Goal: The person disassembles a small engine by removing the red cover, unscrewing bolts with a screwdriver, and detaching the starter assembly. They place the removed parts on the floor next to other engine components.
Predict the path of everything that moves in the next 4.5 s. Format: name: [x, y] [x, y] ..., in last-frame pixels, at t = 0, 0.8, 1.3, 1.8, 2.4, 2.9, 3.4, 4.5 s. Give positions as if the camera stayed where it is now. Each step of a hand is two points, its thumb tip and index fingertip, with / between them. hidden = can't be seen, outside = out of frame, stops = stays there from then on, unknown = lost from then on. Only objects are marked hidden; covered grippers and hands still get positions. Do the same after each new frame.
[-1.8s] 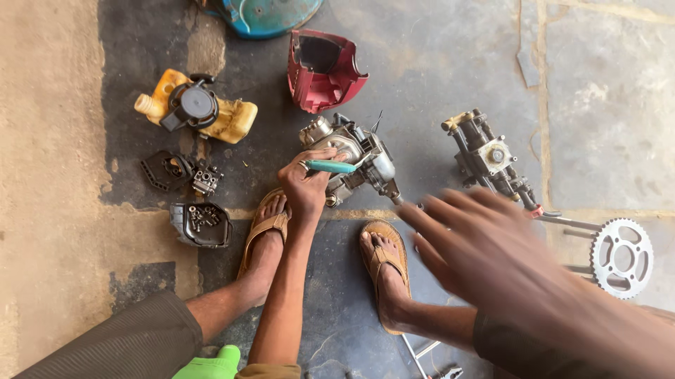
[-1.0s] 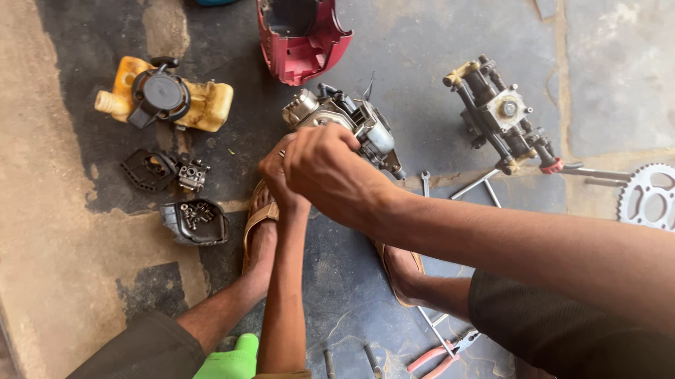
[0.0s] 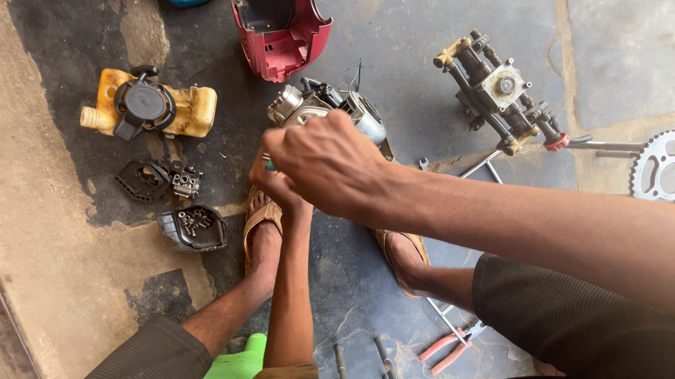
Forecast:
teal T-handle wrench: [270, 164] [280, 146] [279, 142] [278, 155] [279, 164] [284, 162] hidden hidden
left hand: [286, 143]/[292, 139] [300, 141]/[294, 149] [304, 147]/[297, 143] [306, 145]/[298, 144] [306, 152]/[304, 154] [313, 145]/[298, 136] [313, 153]/[298, 141] [315, 151]/[312, 154]
right hand: [290, 158]/[311, 155] [272, 159]/[306, 140] [283, 175]/[286, 166] [285, 153]/[289, 136] [297, 185]/[312, 179] [288, 170]/[274, 136] [297, 181]/[261, 159] [305, 183]/[305, 172]

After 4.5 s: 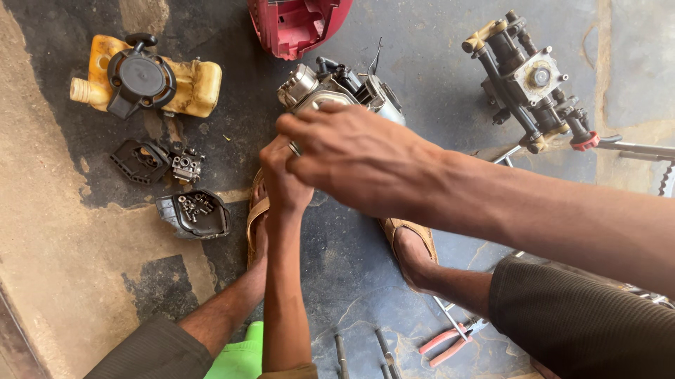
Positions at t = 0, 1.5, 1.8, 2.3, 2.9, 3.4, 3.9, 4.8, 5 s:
teal T-handle wrench: hidden [317, 124] [288, 168] [302, 181] [310, 124] [311, 118] [314, 149] [306, 133] [300, 131]
small metal engine block: [346, 98] [348, 112] [347, 111] [341, 110] [325, 105] [324, 107] [346, 112] [335, 101] [331, 100]
silver metal muffler with backing plate: [327, 101] [330, 113] [333, 114] [331, 116] [317, 123] [318, 125] [342, 117] [336, 113] [334, 114]
left hand: [323, 140]/[319, 142] [326, 126]/[316, 101] [320, 127]/[319, 109] [330, 128]/[320, 109] [353, 155]/[294, 108] [350, 149]/[296, 107] [347, 126]/[323, 86] [344, 137]/[334, 87] [352, 137]/[333, 84]
right hand: [313, 180]/[313, 168] [327, 169]/[279, 145] [315, 185]/[282, 152] [335, 175]/[300, 154] [309, 141]/[316, 130] [313, 134]/[315, 119] [322, 188]/[317, 187] [308, 177]/[321, 170] [306, 174]/[318, 168]

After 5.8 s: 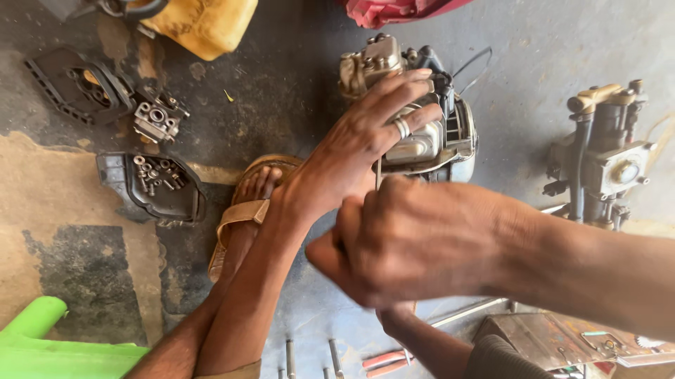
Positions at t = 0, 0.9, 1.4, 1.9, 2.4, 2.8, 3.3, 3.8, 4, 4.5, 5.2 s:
teal T-handle wrench: [379, 174] hidden hidden [379, 133] [370, 126] [423, 156] hidden hidden hidden hidden hidden
small metal engine block: [417, 114] [427, 79] [428, 67] [417, 111] [405, 113] [420, 114] [423, 166] [428, 179] [425, 179] [415, 194] [438, 81]
silver metal muffler with backing plate: [413, 137] [418, 87] [425, 81] [414, 130] [401, 134] [433, 128] [432, 148] [442, 153] [438, 149] [437, 118] [436, 80]
left hand: [377, 143]/[438, 114] [419, 159]/[387, 120] [280, 216]/[300, 183] [277, 218]/[300, 181] [295, 199]/[299, 159] [456, 150]/[408, 76] [426, 131]/[422, 119] [431, 119]/[425, 108] [430, 120]/[421, 109] [418, 136]/[401, 116] [477, 174]/[449, 134]
right hand: [364, 223]/[388, 226] [361, 147]/[389, 166] [356, 162]/[383, 163] [345, 207]/[388, 201] [375, 231]/[372, 201] [408, 240]/[430, 218] [437, 88]/[443, 82] [438, 85]/[440, 71] [440, 83]/[440, 67] [388, 84]/[417, 94] [372, 114]/[386, 94]

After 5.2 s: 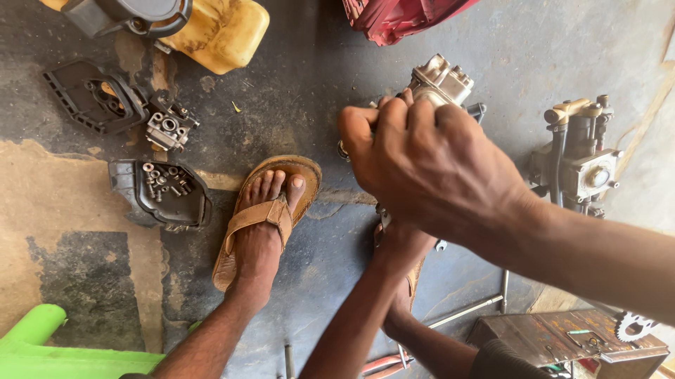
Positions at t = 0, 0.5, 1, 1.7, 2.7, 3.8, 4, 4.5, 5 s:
teal T-handle wrench: hidden hidden hidden [511, 162] [473, 128] [555, 128] [590, 113] [566, 135] [564, 134]
small metal engine block: [432, 100] [372, 151] [383, 152] [417, 168] [398, 160] [427, 163] [444, 159] [447, 169] [447, 169]
silver metal muffler with backing plate: [430, 99] hidden hidden [499, 183] [471, 157] [488, 179] [504, 180] [511, 188] [511, 188]
left hand: [469, 184]/[443, 148] [458, 142]/[437, 119] [477, 157]/[458, 125] [450, 181]/[478, 167] [468, 169]/[450, 116] [492, 201]/[487, 152] [503, 156]/[512, 144] [504, 155]/[517, 148] [523, 167]/[518, 152]
right hand: [379, 129]/[393, 111] [389, 112]/[400, 92] [431, 119]/[417, 102] [543, 122]/[559, 131] [521, 49]/[515, 48] [537, 104]/[546, 114] [563, 159]/[589, 74] [579, 124]/[586, 89] [600, 134]/[581, 127]

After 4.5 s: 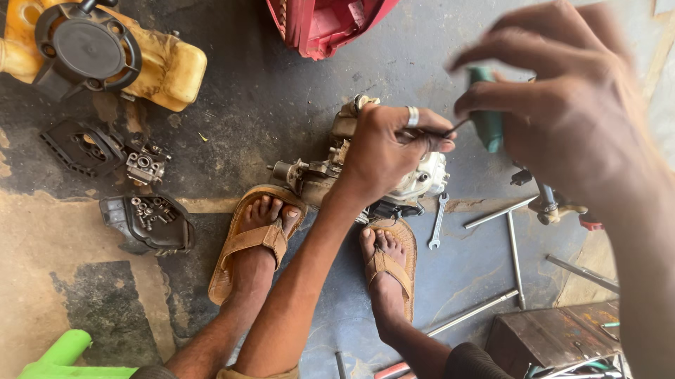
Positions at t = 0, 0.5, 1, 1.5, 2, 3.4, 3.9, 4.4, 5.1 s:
teal T-handle wrench: [484, 112] [479, 111] [467, 100] [483, 101] [485, 107] [488, 103] [483, 97] [484, 94] [483, 89]
left hand: [443, 139]/[453, 130] [459, 148]/[452, 134] [453, 139]/[447, 133] [438, 143]/[457, 117] [453, 136]/[438, 130] [456, 135]/[441, 130] [441, 141]/[441, 125] [409, 206]/[427, 125] [391, 207]/[426, 133]
right hand: [482, 100]/[469, 65] [502, 107]/[470, 103] [495, 117]/[500, 76] [447, 126]/[457, 114] [449, 128]/[464, 116] [448, 120]/[461, 108] [458, 130]/[479, 92] [451, 119]/[457, 116] [440, 114]/[447, 108]

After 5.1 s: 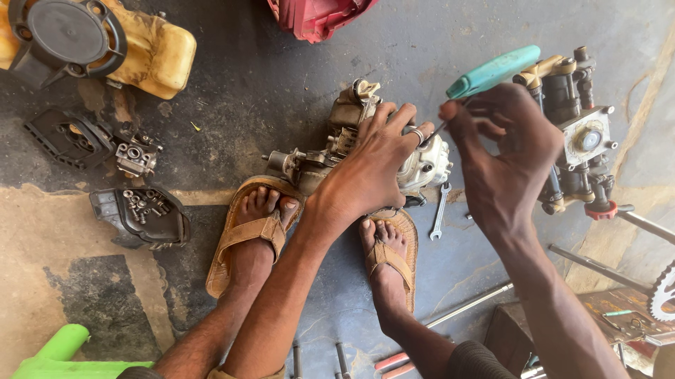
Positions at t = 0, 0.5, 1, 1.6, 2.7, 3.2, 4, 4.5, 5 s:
teal T-handle wrench: [493, 74] [501, 75] [509, 47] [463, 40] [611, 93] [510, 95] [475, 91] [450, 109] [479, 152]
small metal engine block: [345, 151] [345, 151] [344, 150] [344, 146] [322, 152] stops
silver metal muffler with backing plate: [424, 162] [423, 163] [423, 163] [426, 154] [407, 171] [402, 167] [397, 179] [409, 185] [411, 197]
left hand: [393, 200]/[429, 123] [392, 197]/[420, 130] [393, 200]/[425, 124] [401, 187]/[436, 112] [392, 217]/[416, 130] [381, 216]/[420, 133] [414, 243]/[417, 128] [408, 242]/[413, 143] [426, 244]/[457, 124]
right hand: [445, 102]/[453, 95] [435, 119]/[442, 124] [455, 108]/[456, 115] [466, 112]/[475, 129] [525, 152]/[534, 148] [462, 191]/[467, 137] [451, 207]/[450, 127] [426, 232]/[459, 120] [454, 234]/[469, 137]

